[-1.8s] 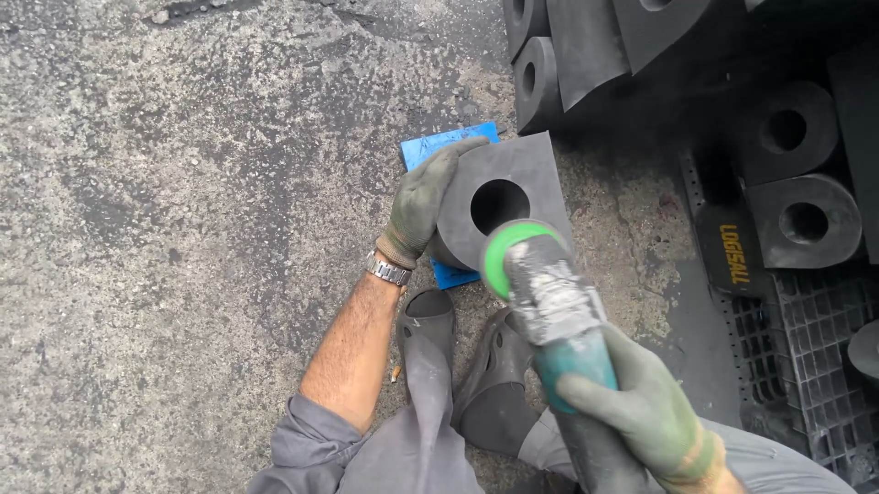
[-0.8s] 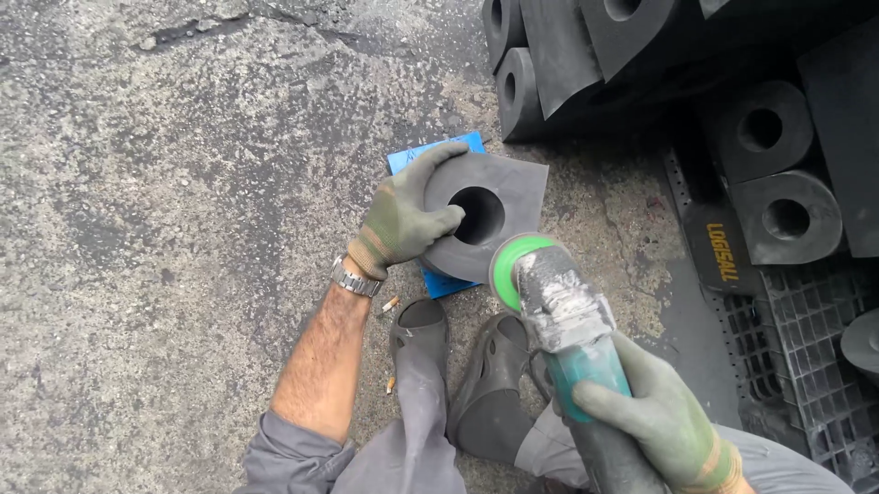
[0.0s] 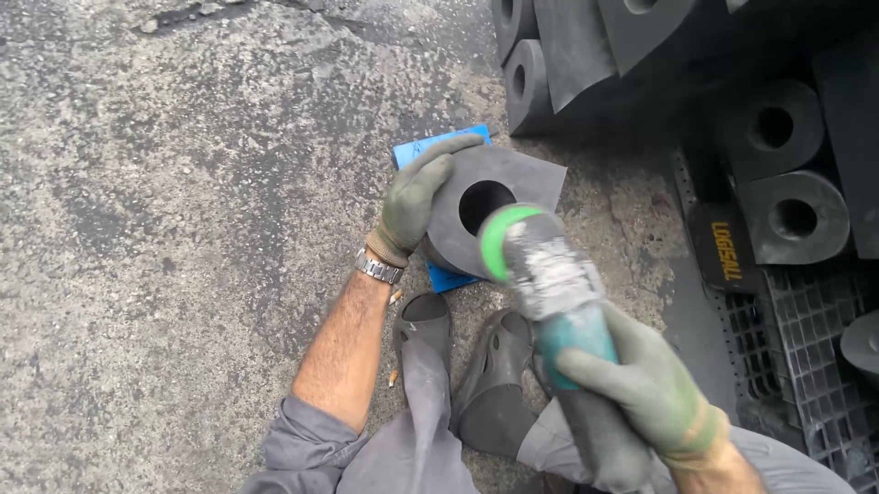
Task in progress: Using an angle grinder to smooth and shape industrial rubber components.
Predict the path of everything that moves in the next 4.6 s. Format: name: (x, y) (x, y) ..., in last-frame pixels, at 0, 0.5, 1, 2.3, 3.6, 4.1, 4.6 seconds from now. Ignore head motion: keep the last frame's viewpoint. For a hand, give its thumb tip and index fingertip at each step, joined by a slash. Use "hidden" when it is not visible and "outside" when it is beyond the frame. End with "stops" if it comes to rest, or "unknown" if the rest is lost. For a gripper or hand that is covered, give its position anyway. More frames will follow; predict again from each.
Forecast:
teal angle grinder with green disc: (570, 336) (697, 372) (698, 368) (624, 386) (419, 297) (440, 292) (537, 291)
black D-shaped rubber block with hole: (490, 213) (499, 225) (495, 227) (478, 263) (510, 247) stops
left hand: (446, 163)/(479, 143) (475, 201)/(476, 156) (585, 327)/(587, 278) (371, 226)/(387, 230) (405, 332)/(412, 306) (438, 332)/(445, 316) (521, 327)/(505, 325)
right hand: (573, 350)/(562, 318) (697, 380)/(669, 351) (706, 378)/(668, 358) (630, 400)/(601, 369) (406, 298)/(412, 283) (431, 294)/(435, 282) (533, 283)/(518, 284)

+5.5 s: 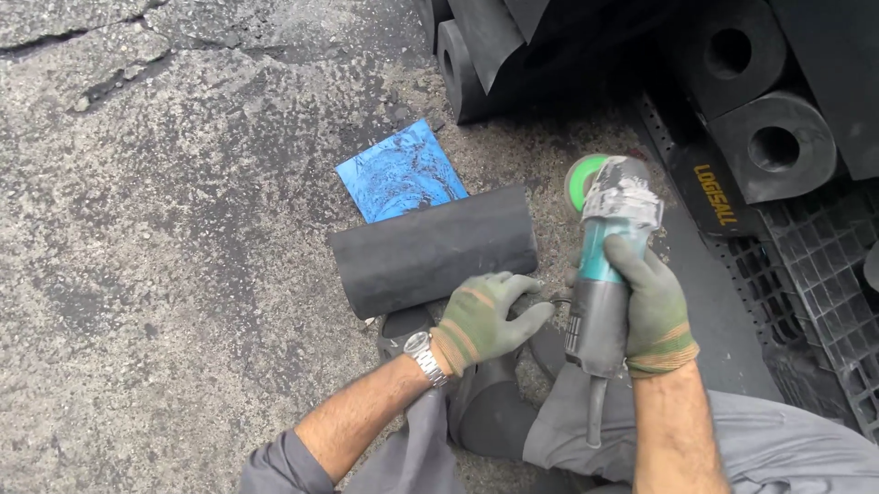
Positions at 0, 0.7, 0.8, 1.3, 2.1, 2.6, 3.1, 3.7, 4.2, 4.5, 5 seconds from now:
teal angle grinder with green disc: (611, 251) (697, 325) (700, 336) (671, 328) (644, 329) (629, 333) (625, 337) (569, 317) (520, 327) stops
black D-shaped rubber block with hole: (434, 251) (419, 231) (418, 222) (417, 210) (464, 208) (433, 207) (454, 198) (427, 203) (440, 200) (439, 196) (436, 195)
left hand: (549, 307)/(540, 289) (519, 251)/(520, 247) (496, 246)/(483, 233) (468, 214)/(411, 199) (524, 244)/(484, 222) (457, 286)/(447, 213) (432, 259)/(454, 212) (439, 266)/(370, 202) (451, 255)/(393, 195) stops
right hand: (616, 240)/(591, 240) (718, 325)/(682, 312) (716, 330)/(677, 320) (687, 324)/(646, 326) (656, 323)/(627, 316) (640, 324)/(613, 322) (631, 328)/(606, 328) (570, 326)/(548, 311) (517, 340)/(510, 314) (507, 341)/(504, 315) (516, 342)/(513, 314)

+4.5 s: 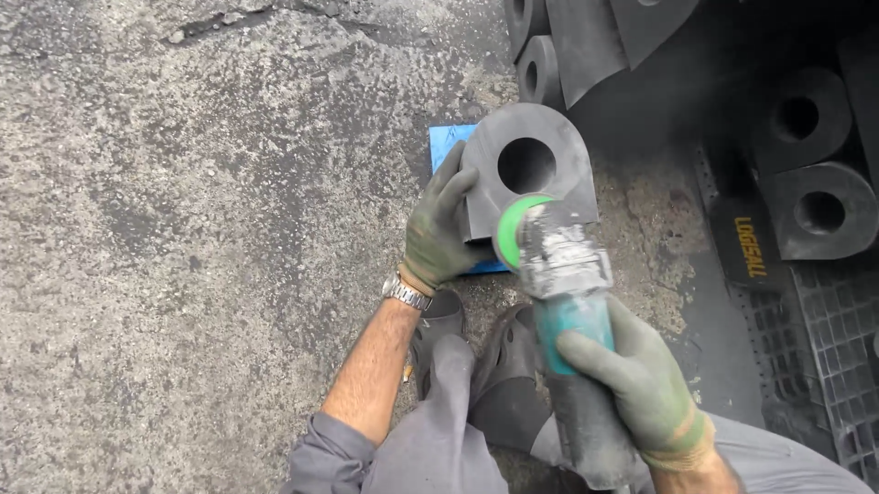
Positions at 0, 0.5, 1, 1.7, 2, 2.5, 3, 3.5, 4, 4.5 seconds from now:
teal angle grinder with green disc: (574, 327) (577, 324) (620, 328) (591, 323) (675, 319) (693, 356) (656, 356) (629, 340) (646, 337) (627, 356)
black D-shaped rubber block with hole: (527, 176) (525, 173) (529, 177) (523, 175) (524, 176) (521, 178) (527, 203) (525, 195) stops
left hand: (507, 243)/(472, 168) (510, 239)/(471, 170) (508, 241)/(474, 172) (507, 242)/(473, 172) (507, 247)/(474, 174) (512, 249)/(516, 187) (501, 222)/(521, 196) (478, 178)/(493, 139) stops
right hand: (570, 334)/(556, 310) (574, 338)/(563, 311) (613, 328)/(597, 313) (590, 336)/(582, 313) (677, 315)/(646, 306) (715, 353)/(662, 322) (667, 353)/(630, 338) (631, 335)/(610, 318) (641, 333)/(618, 322) (624, 356)/(607, 340)

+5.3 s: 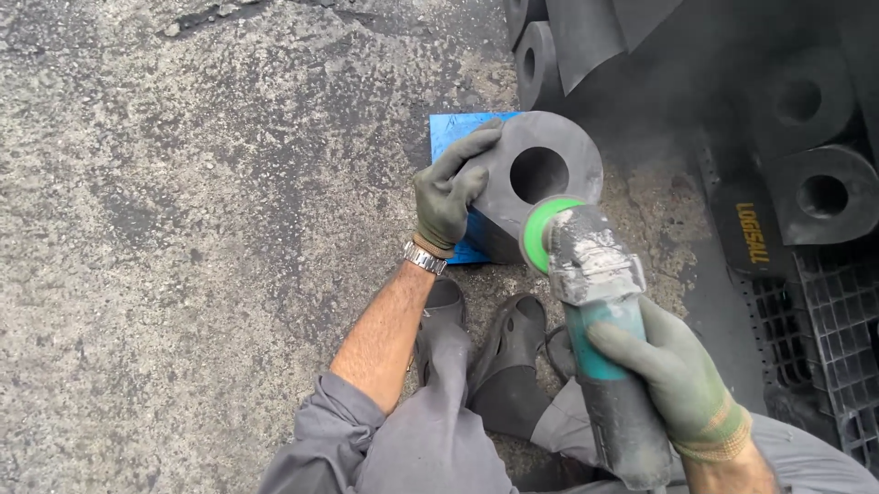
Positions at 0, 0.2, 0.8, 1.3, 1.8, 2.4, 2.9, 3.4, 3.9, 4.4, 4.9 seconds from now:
teal angle grinder with green disc: (604, 332) (636, 351) (584, 315) (728, 358) (740, 341) (665, 302) (648, 300) (641, 296) (647, 305) (634, 307) (624, 308)
left hand: (476, 170)/(490, 133) (478, 170)/(491, 134) (480, 165)/(494, 133) (496, 177)/(499, 141) (734, 435)/(743, 384) (635, 324)/(652, 329) (634, 335)/(647, 324) (627, 336)/(647, 331) (624, 337)/(649, 334) (619, 342)/(645, 333) (613, 342)/(642, 334)
right hand: (605, 326)/(590, 320) (631, 339)/(608, 324) (584, 315)/(566, 306) (743, 365)/(693, 336) (752, 343)/(700, 318) (662, 308)/(651, 290) (644, 304)/(634, 292) (638, 303)/(627, 293) (637, 309)/(628, 294) (630, 314)/(619, 297) (622, 316)/(616, 297)

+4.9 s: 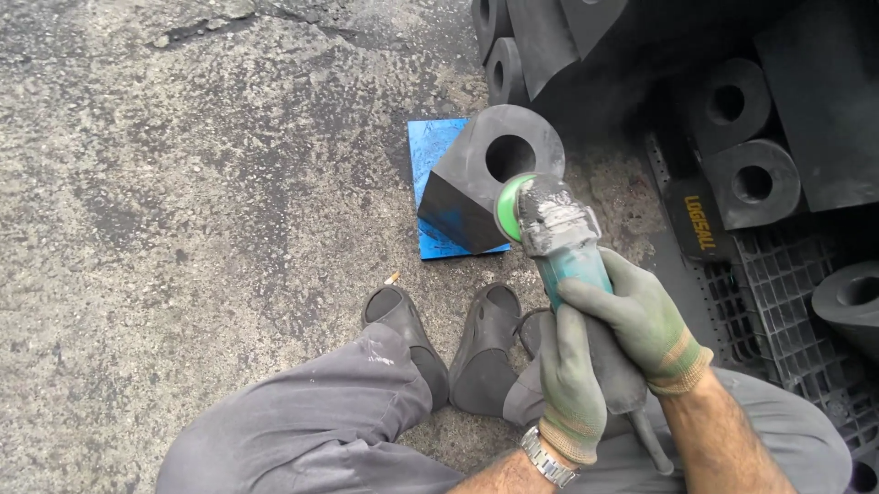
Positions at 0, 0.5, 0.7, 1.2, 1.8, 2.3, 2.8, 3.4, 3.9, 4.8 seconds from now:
teal angle grinder with green disc: (573, 280) (583, 276) (599, 283) (595, 275) (565, 274) (569, 266) (564, 267) (591, 279) (617, 281) (613, 273)
left hand: (564, 310)/(591, 306) (570, 307)/(596, 303) (581, 314)/(604, 314) (576, 308)/(600, 306) (553, 308)/(582, 301) (556, 303)/(583, 304) (550, 304)/(581, 298) (568, 309)/(595, 313) (594, 309)/(610, 321) (619, 319)/(625, 310)
right hand: (570, 284)/(566, 272) (578, 279)/(571, 268) (590, 283)/(584, 275) (585, 279)/(582, 269) (562, 280)/(557, 265) (565, 274)/(561, 260) (558, 277)/(557, 260) (578, 283)/(575, 269) (611, 285)/(600, 274) (588, 283)/(603, 267)

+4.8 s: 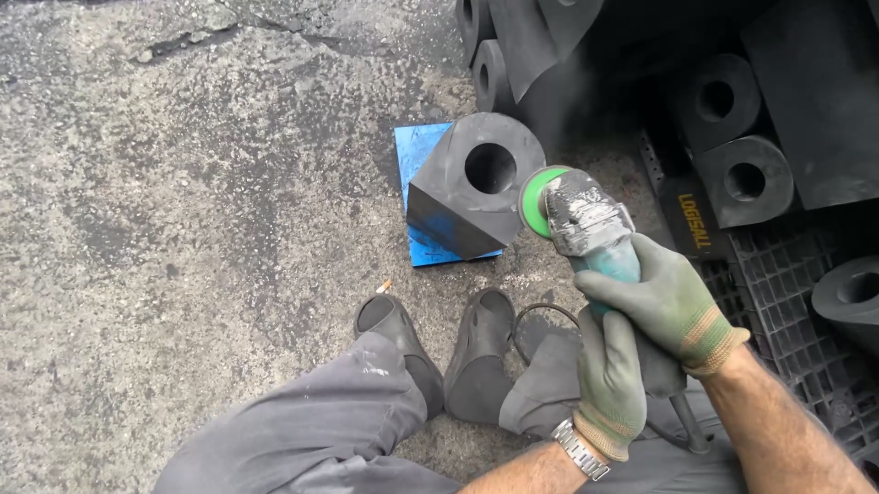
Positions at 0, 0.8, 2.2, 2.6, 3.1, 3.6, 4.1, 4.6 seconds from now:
teal angle grinder with green disc: (608, 268) (604, 282) (676, 279) (655, 282) (614, 283) (612, 278) (623, 279) (604, 281)
black D-shaped rubber block with hole: (475, 185) (475, 185) (502, 168) stops
left hand: (615, 314)/(622, 305) (610, 328)/(612, 295) (483, 140)/(454, 102) (509, 136)/(496, 94) (495, 115)/(497, 100) stops
right hand: (583, 279)/(598, 263) (570, 291)/(595, 275) (659, 266)/(649, 262) (633, 274)/(631, 267) (585, 281)/(598, 272) (584, 279)/(597, 259) (588, 279)/(605, 270) (572, 289)/(591, 276)

